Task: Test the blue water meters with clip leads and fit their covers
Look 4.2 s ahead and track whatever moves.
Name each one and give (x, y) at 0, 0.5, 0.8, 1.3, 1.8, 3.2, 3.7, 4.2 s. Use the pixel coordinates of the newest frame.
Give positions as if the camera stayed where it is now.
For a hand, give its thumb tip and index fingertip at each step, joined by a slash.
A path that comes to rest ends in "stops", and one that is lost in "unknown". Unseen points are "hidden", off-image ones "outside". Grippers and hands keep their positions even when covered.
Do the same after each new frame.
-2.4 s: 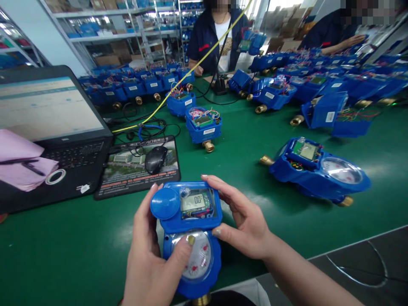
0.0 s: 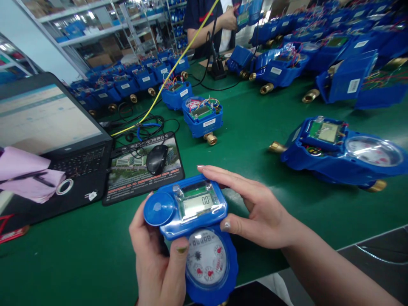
blue water meter with dial: (200, 239) (200, 240) (199, 239) (197, 236) (194, 229) (192, 231) (196, 240) (209, 251)
blue meter cover with clear window: (187, 207) (187, 204) (187, 207) (190, 213) (189, 215) (186, 209) (186, 204) (195, 205)
left hand: (187, 230)/(151, 197) (180, 221)/(154, 197) (182, 223)/(153, 199) (180, 224)/(155, 199) (180, 224)/(161, 199) (156, 204)/(161, 191) (154, 205)/(168, 192) (157, 230)/(160, 195)
right hand: (215, 229)/(202, 173) (214, 226)/(201, 173) (215, 233)/(203, 178) (216, 236)/(206, 183) (215, 233)/(203, 180) (210, 228)/(199, 176) (209, 225)/(198, 173) (221, 188)/(200, 169)

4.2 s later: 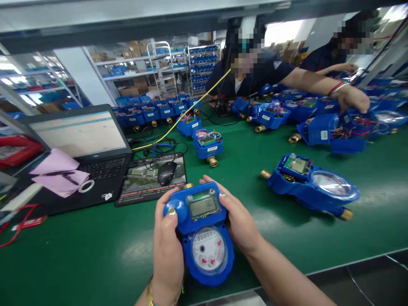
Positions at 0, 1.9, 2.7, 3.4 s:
blue water meter with dial: (204, 235) (209, 217) (217, 223) (221, 219)
blue meter cover with clear window: (196, 207) (204, 192) (233, 179) (233, 179)
left hand: (172, 210)/(174, 192) (184, 182)/(199, 182) (199, 207)/(189, 193) (221, 217)/(227, 210)
right hand: (216, 192)/(203, 179) (220, 207)/(211, 173) (244, 194)/(241, 179) (241, 236)/(232, 212)

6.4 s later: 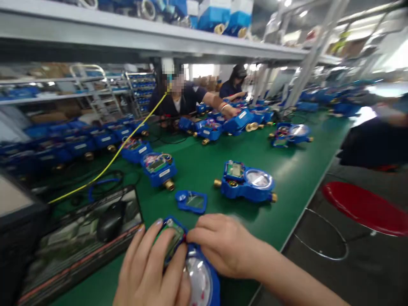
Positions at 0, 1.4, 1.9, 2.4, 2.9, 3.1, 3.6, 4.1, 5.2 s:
blue water meter with dial: (185, 259) hidden hidden (188, 268) (189, 280) (186, 281) (179, 286) (181, 275) (189, 270)
right hand: (200, 243)/(188, 245) (191, 233)/(187, 232) (191, 233)/(187, 232) (193, 218)/(189, 217) (191, 221)/(189, 220) (189, 222)/(189, 223) (191, 219)/(189, 219) (196, 220)/(191, 224) (209, 261)/(194, 253)

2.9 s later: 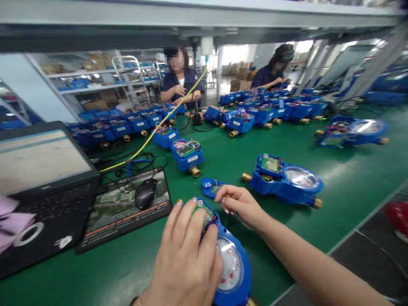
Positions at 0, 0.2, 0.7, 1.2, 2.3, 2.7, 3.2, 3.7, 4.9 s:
blue water meter with dial: (220, 251) (215, 253) (212, 255) (210, 247) (224, 243) (225, 242) (224, 242) (223, 243) (220, 239)
left hand: (215, 245)/(218, 229) (214, 245)/(218, 232) (203, 242)/(196, 209) (193, 237)/(181, 210) (219, 227)/(222, 225) (217, 229)/(221, 224) (216, 227)/(221, 224) (213, 229)/(219, 226) (210, 233)/(216, 226)
right hand: (220, 203)/(216, 202) (218, 204)/(217, 205) (219, 201)/(216, 201) (225, 203)/(219, 205) (240, 241)/(224, 231) (241, 241)/(225, 231) (242, 242)/(225, 231) (242, 243)/(225, 233) (238, 243)/(220, 230)

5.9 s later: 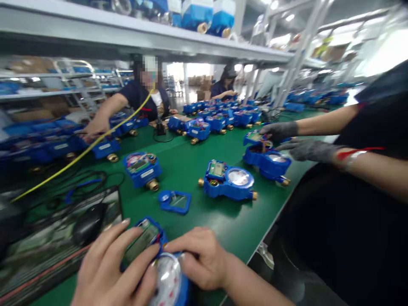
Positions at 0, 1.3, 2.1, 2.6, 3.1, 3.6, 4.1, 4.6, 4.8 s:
blue water meter with dial: (159, 263) (141, 277) (141, 277) (141, 277) (153, 283) (147, 284) (147, 284) (150, 284) (154, 281)
blue meter cover with clear window: (175, 201) (194, 200) (193, 201) (195, 198) (136, 247) (127, 265) (126, 262) (129, 262) (134, 260)
right hand: (179, 259)/(164, 252) (208, 211)/(180, 199) (208, 211)/(181, 201) (204, 209)/(181, 199) (157, 248)/(137, 224) (146, 255)/(123, 226) (149, 259)/(125, 225) (151, 259)/(128, 225) (152, 257)/(130, 223)

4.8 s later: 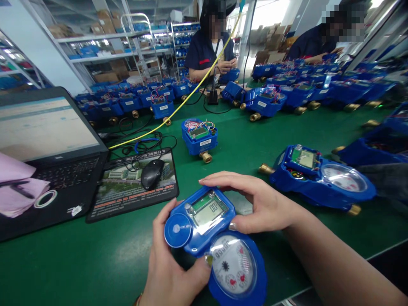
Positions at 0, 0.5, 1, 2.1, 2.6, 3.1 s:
blue water meter with dial: (219, 247) (220, 247) (223, 240) (227, 247) (227, 253) (227, 256)
blue meter cover with clear window: (200, 218) (200, 218) (214, 216) (230, 259) (233, 270) (234, 272)
left hand: (208, 240)/(174, 202) (213, 246)/(184, 208) (222, 249)/(175, 193) (245, 295)/(191, 228) (249, 301)/(193, 235) outside/(193, 240)
right hand: (226, 227)/(203, 185) (238, 244)/(207, 180) (283, 257)/(224, 161) (292, 296)/(236, 191) (311, 298)/(239, 193) (287, 252)/(237, 196)

